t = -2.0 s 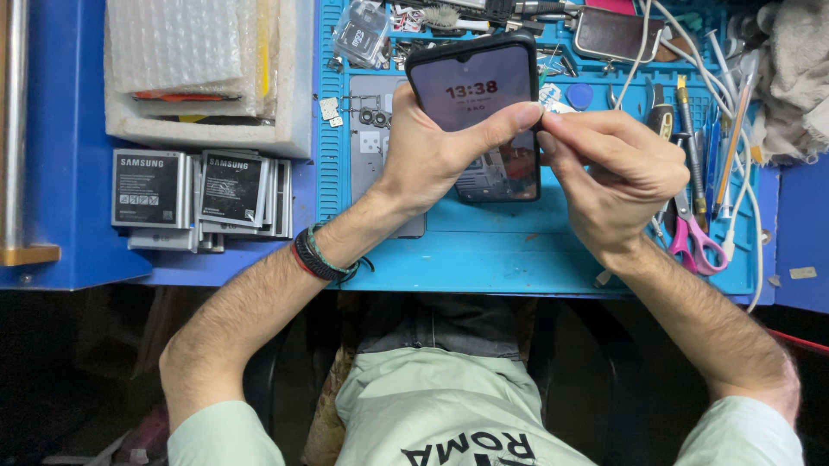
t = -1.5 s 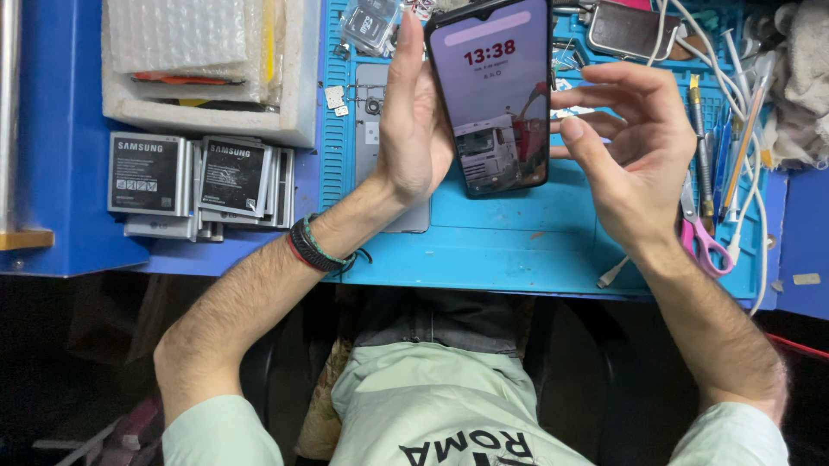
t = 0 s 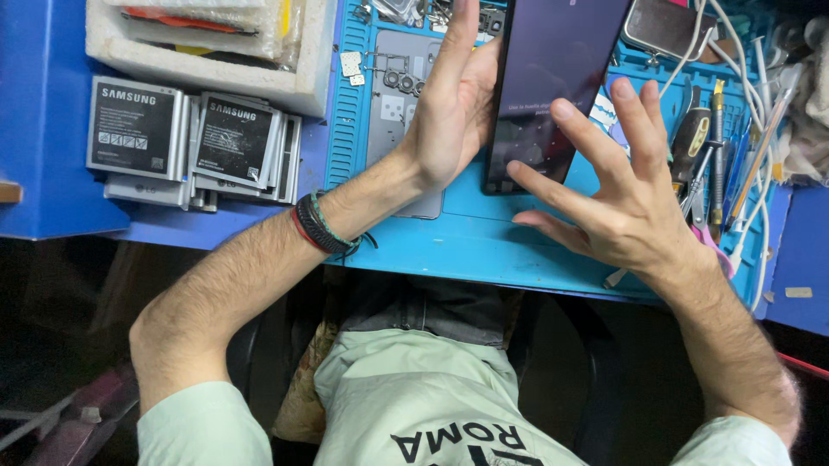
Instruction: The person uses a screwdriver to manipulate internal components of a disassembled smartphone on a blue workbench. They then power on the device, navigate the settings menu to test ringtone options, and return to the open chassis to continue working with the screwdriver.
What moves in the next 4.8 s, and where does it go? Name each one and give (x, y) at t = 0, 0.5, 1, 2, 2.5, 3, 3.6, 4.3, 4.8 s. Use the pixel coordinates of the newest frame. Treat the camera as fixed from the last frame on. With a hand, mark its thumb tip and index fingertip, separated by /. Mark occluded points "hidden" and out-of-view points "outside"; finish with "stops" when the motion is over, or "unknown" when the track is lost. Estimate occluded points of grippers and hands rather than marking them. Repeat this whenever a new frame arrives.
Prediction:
left hand: (465, 10)/(588, 49) (465, 10)/(596, 40) (463, 5)/(579, 55) (467, 8)/(590, 45) (462, 7)/(588, 35) (469, 13)/(592, 34) (468, 12)/(585, 54) (466, 11)/(588, 40) (457, 13)/(567, 46)
right hand: (517, 225)/(514, 174) (521, 205)/(523, 138) (602, 129)/(681, 50) (582, 152)/(653, 7) (598, 106)/(614, 55) (602, 117)/(638, 28) (633, 103)/(707, 9) (589, 125)/(616, 55) (602, 132)/(593, 119)

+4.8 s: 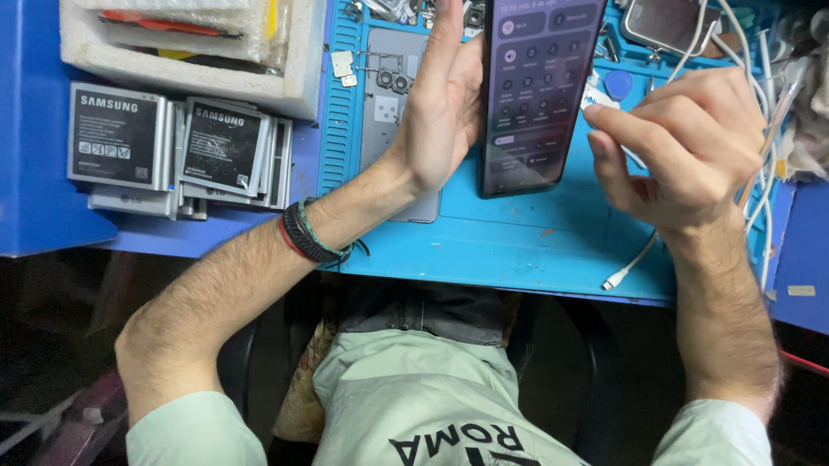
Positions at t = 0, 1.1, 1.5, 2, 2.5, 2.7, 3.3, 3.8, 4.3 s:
left hand: (449, 14)/(565, 45) (459, 17)/(583, 48) (453, 8)/(584, 40) (448, 6)/(577, 27) (452, 8)/(578, 32) (455, 9)/(585, 45) (452, 14)/(584, 46) (451, 21)/(565, 57) outside/(568, 39)
right hand: (602, 135)/(591, 120) (577, 131)/(626, 24) (599, 121)/(670, 14) (619, 102)/(668, 42) (619, 102)/(657, 52) (620, 100)/(654, 53) (614, 118)/(641, 79) (551, 160)/(554, 118) (540, 177)/(544, 148)

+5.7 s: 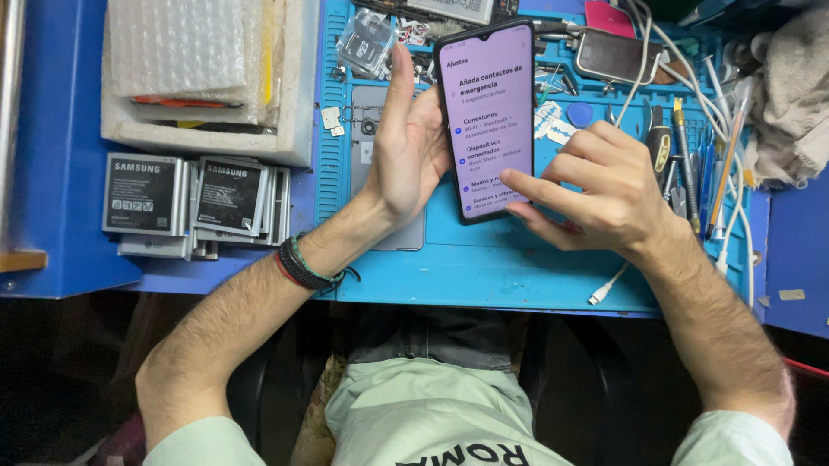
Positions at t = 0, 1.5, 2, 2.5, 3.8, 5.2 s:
left hand: (398, 63)/(514, 74) (400, 69)/(517, 77) (400, 69)/(519, 79) (399, 68)/(518, 82) (399, 68)/(513, 90) (400, 74)/(504, 104)
right hand: (509, 209)/(506, 180) (513, 179)/(513, 147) (522, 173)/(523, 138) (529, 167)/(534, 130) (520, 190)/(519, 163) (535, 166)/(531, 141)

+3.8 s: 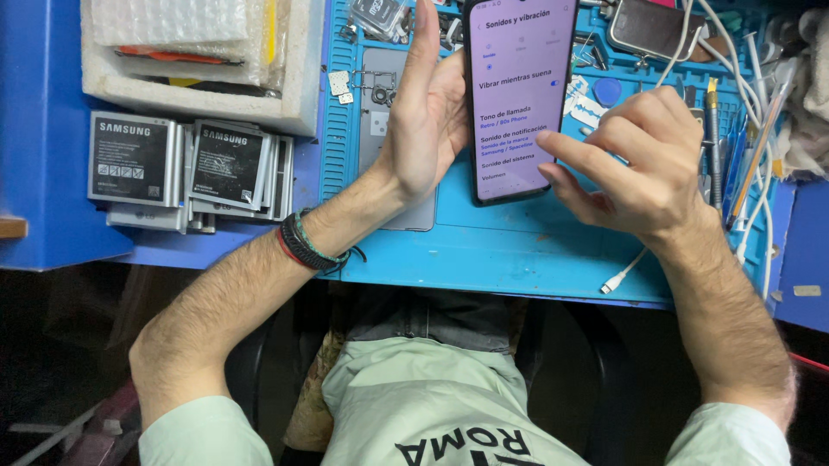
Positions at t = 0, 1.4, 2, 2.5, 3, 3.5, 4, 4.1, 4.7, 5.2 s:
left hand: (425, 24)/(547, 57) (425, 31)/(536, 73) (427, 31)/(542, 60) (428, 27)/(547, 54) (427, 27)/(552, 54) (428, 30)/(551, 52) (428, 30)/(553, 61) stops
right hand: (544, 171)/(545, 141) (562, 145)/(559, 117) (558, 147)/(553, 126) (557, 150)/(552, 128) (542, 156)/(553, 102) (542, 153)/(554, 101) (551, 149)/(558, 106) (550, 151)/(557, 110) (542, 153)/(548, 117) (540, 151)/(547, 115)

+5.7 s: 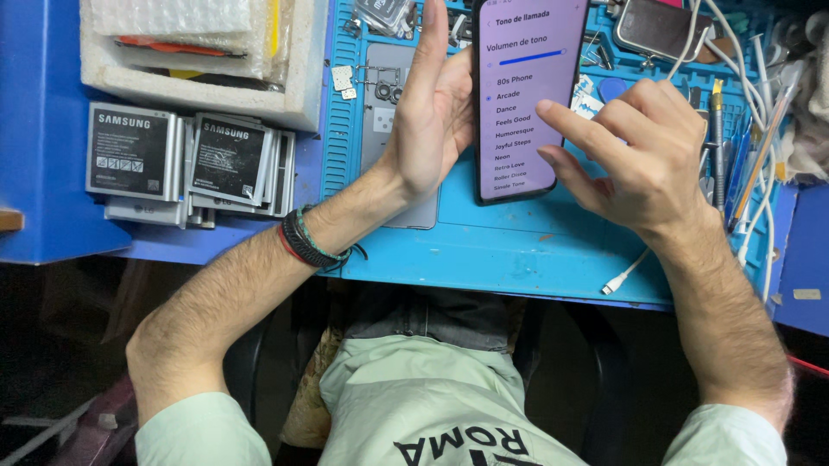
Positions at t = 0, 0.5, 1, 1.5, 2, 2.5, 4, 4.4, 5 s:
right hand: (543, 148)/(549, 111) (547, 155)/(550, 123) (548, 151)/(543, 126) (548, 151)/(544, 127) (549, 150)/(546, 122) (546, 157)/(543, 138) (543, 163)/(539, 148) stops

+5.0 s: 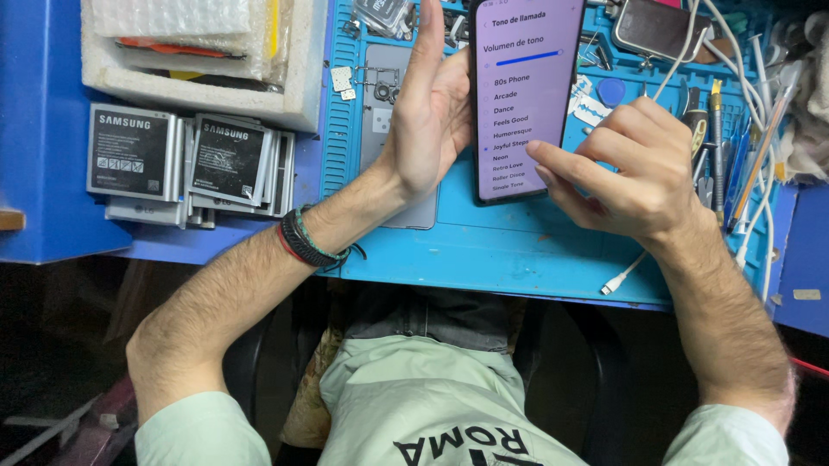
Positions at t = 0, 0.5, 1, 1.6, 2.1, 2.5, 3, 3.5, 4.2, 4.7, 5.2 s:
black smartphone with lit screen: (521, 97) (521, 96) (520, 96) (521, 97) (520, 97) (521, 96) (520, 98) (515, 97) (498, 101) (498, 86) (505, 67)
left hand: (429, 22)/(554, 58) (429, 24)/(554, 58) (429, 23)/(555, 56) (431, 24)/(554, 56) (431, 23)/(554, 56) (429, 23)/(556, 57) (430, 25)/(553, 60) (420, 21)/(532, 65) (392, 28)/(458, 104) (385, 23)/(497, 31) (399, 12)/(533, 10)
right hand: (541, 168)/(534, 152) (535, 178)/(525, 162) (534, 181)/(521, 165) (534, 181)/(525, 168) (535, 193)/(523, 177) (536, 191)/(523, 176) (545, 184)/(532, 172) (570, 158)/(592, 172) (551, 209)/(537, 203) (556, 194)/(536, 178) (564, 164)/(539, 146)

